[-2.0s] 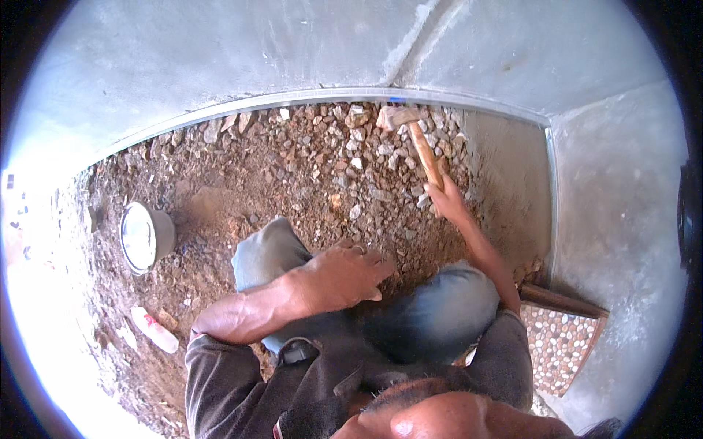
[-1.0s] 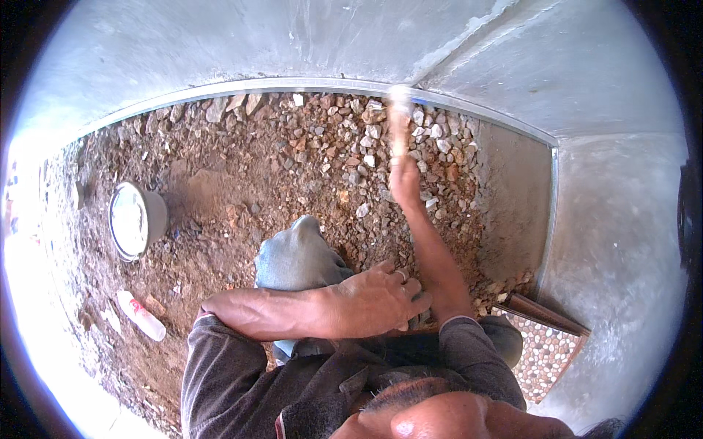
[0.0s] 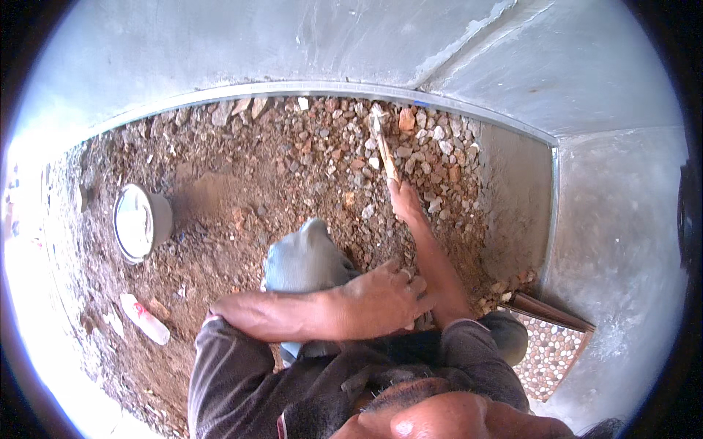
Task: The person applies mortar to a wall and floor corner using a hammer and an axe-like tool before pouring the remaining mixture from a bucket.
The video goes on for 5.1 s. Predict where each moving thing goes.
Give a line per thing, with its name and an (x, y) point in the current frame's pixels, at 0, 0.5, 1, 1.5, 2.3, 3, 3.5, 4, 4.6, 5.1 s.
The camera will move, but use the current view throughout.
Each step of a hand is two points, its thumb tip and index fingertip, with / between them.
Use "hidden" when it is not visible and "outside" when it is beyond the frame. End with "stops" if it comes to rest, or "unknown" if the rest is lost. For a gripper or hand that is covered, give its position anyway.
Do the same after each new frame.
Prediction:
hatchet with wooden handle: (384, 148) (377, 139) (353, 137) (420, 143) (422, 142) (443, 153) (449, 146) (455, 153) (485, 156) (437, 170)
left hand: (409, 328)/(430, 298) (411, 329)/(432, 298) (405, 327)/(424, 296) (402, 334)/(428, 302) (408, 333)/(433, 304) (410, 335)/(438, 306) (411, 331)/(437, 301) (408, 328)/(435, 296) (409, 339)/(440, 311) (413, 348)/(444, 318)
right hand: (392, 181)/(399, 187) (379, 165)/(393, 166) (356, 162)/(370, 167) (417, 170)/(427, 175) (422, 167)/(431, 174) (443, 171)/(432, 179) (447, 175)/(462, 173) (451, 169)/(457, 178) (454, 183)/(461, 188) (423, 200)/(437, 202)

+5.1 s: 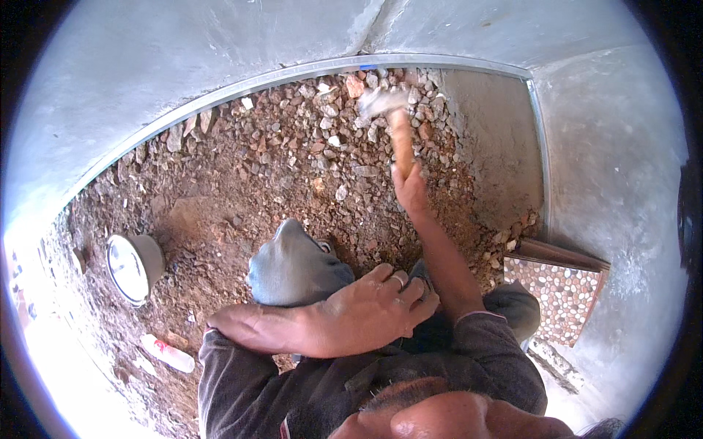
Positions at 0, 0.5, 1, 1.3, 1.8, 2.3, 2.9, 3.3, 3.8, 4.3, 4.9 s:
hatchet with wooden handle: (400, 132) (392, 157) (419, 146) (410, 148) (460, 170) (413, 168) (349, 163) (366, 164) (341, 166) (358, 167) (307, 174)
left hand: (403, 336)/(430, 298) (401, 342)/(430, 306) (394, 340)/(423, 304) (401, 336)/(430, 299) (397, 323)/(421, 283) (394, 300)/(404, 264) (380, 306)/(388, 269) (381, 309)/(391, 271) (374, 308)/(382, 272) (371, 314)/(380, 278) (379, 314)/(388, 278)
right hand: (393, 167)/(409, 164) (399, 181)/(412, 180) (421, 171)/(430, 177) (416, 172)/(432, 173) (453, 199)/(464, 190) (421, 198)/(434, 190) (372, 189)/(385, 176) (388, 189)/(402, 179) (369, 189)/(383, 177) (385, 198)/(399, 186) (342, 201)/(352, 184)

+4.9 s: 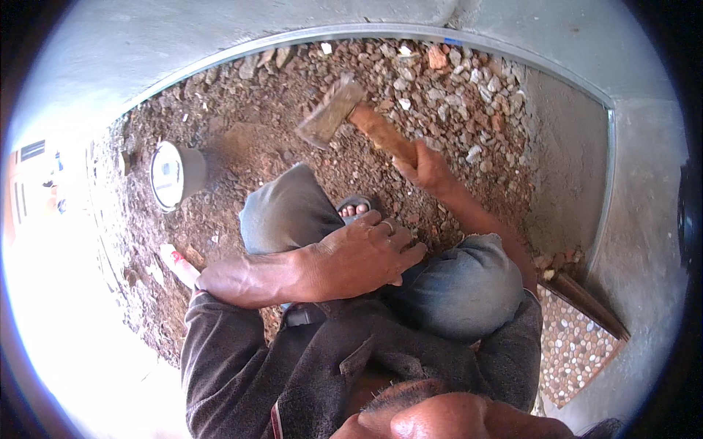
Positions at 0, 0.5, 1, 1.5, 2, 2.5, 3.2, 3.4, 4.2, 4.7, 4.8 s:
hatchet with wooden handle: (372, 125) (393, 132) (463, 114) (488, 135) (499, 143) (521, 143) (536, 147) (505, 173) (515, 100) (527, 106) (530, 107)
left hand: (394, 282)/(417, 247) (386, 272)/(410, 235) (375, 280)/(404, 241) (371, 274)/(401, 237) (376, 274)/(406, 237) (384, 272)/(413, 234) (389, 277)/(418, 239) (393, 281)/(425, 248) (397, 269)/(421, 231) (394, 276)/(418, 238) (394, 275)/(418, 237)
right hand: (399, 161)/(415, 150) (408, 157)/(424, 147) (471, 144)/(484, 143) (493, 162)/(505, 164) (500, 174)/(508, 180) (512, 166)/(510, 173) (515, 181)/(519, 190) (495, 205)/(504, 210) (514, 117)/(500, 119) (512, 130)/(505, 131) (514, 133)/(510, 133)

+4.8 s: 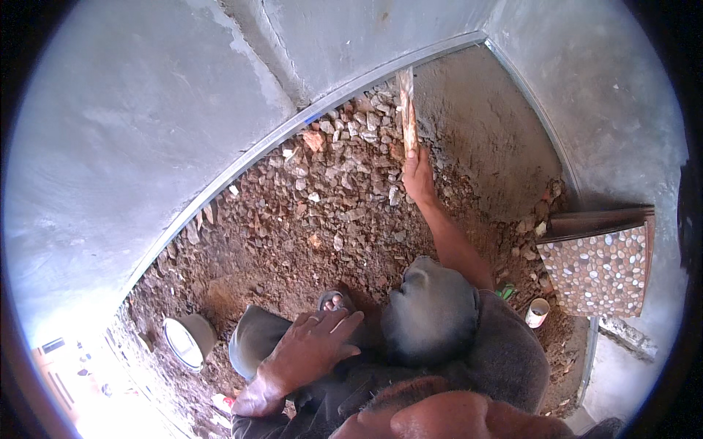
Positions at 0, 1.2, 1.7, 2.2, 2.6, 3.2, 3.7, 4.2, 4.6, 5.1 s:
hatchet with wooden handle: (409, 116) (438, 207) (438, 207) (579, 251) (585, 248) (576, 216) (531, 228) (536, 251) (512, 312) (518, 316)
left hand: (357, 354)/(358, 317) (351, 356)/(354, 318) (366, 342)/(370, 304) (367, 342)/(372, 302) (363, 340)/(367, 301) (368, 339)/(374, 301) (367, 339)/(373, 301) (363, 340)/(366, 301) (366, 332)/(365, 293) (374, 338)/(382, 308)
right hand: (411, 151)/(411, 152) (445, 244)/(460, 236) (445, 239)/(458, 232) (542, 261)/(538, 253) (554, 268)/(543, 266) (546, 238)/(540, 238) (527, 240)/(516, 244) (522, 271)/(519, 274) (493, 334)/(494, 341) (506, 341)/(514, 339)

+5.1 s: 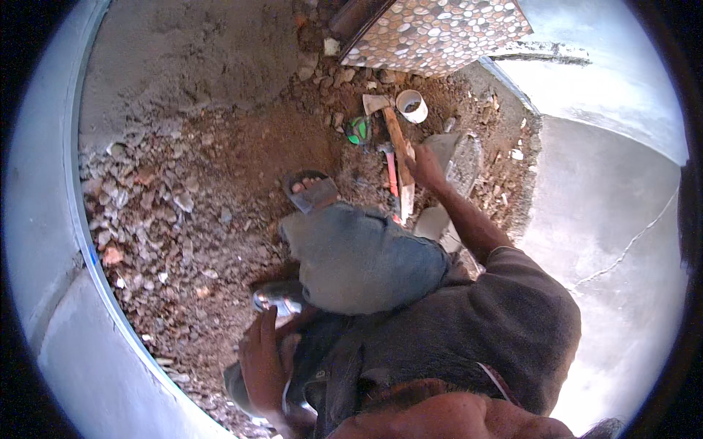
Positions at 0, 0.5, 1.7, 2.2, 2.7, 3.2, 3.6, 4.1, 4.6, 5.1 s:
grey mortar bucket: (455, 164) (455, 164) (502, 221) (280, 438) (156, 204) (162, 190) (353, 197) (477, 161) (478, 155) (478, 155)
grey mortar bucket: (442, 232) (442, 232) (442, 232) (442, 232) (442, 232) (442, 232) (442, 232) (442, 232) (442, 232) (483, 224)
left hand: (294, 337)/(270, 311) (369, 323)/(352, 306) (337, 251)/(329, 235) (206, 425)/(208, 390) (126, 269)/(124, 260) (98, 292)/(94, 274) (265, 275)/(285, 252) (363, 317)/(352, 316) (366, 305)/(363, 303) (325, 291)/(323, 287)
right hand: (409, 157)/(415, 148) (490, 221)/(492, 202) (557, 273)/(566, 266) (502, 438)/(533, 430) (156, 166)/(163, 159) (186, 135)/(188, 137) (470, 153)/(488, 168) (491, 189)/(491, 183) (463, 275)/(466, 273) (514, 255)/(520, 257)

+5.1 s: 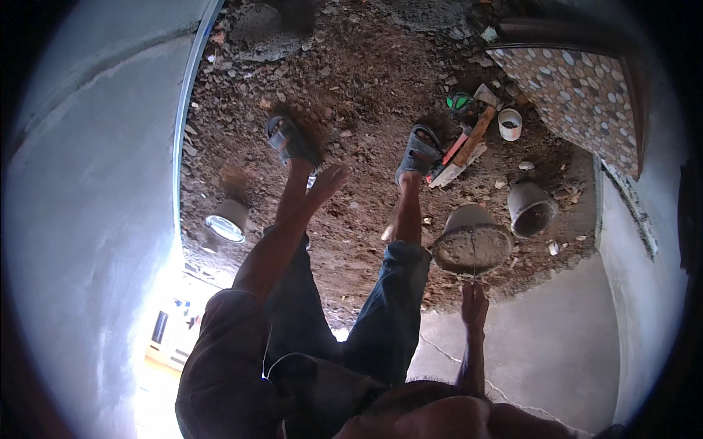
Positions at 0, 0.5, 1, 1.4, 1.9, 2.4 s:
grey mortar bucket: (471, 239) (383, 197) (320, 81) (359, 58) (287, 98) (225, 128)
left hand: (345, 169)/(346, 168) (359, 106)/(385, 109) (284, 111)/(304, 106) (316, 93)/(313, 89) (236, 155)/(233, 141) (205, 159)/(203, 155)
right hand: (468, 286)/(470, 293) (431, 370)/(430, 362) (333, 64)/(345, 53) (400, 28)/(406, 21) (347, 61)/(355, 52) (238, 123)/(241, 103)

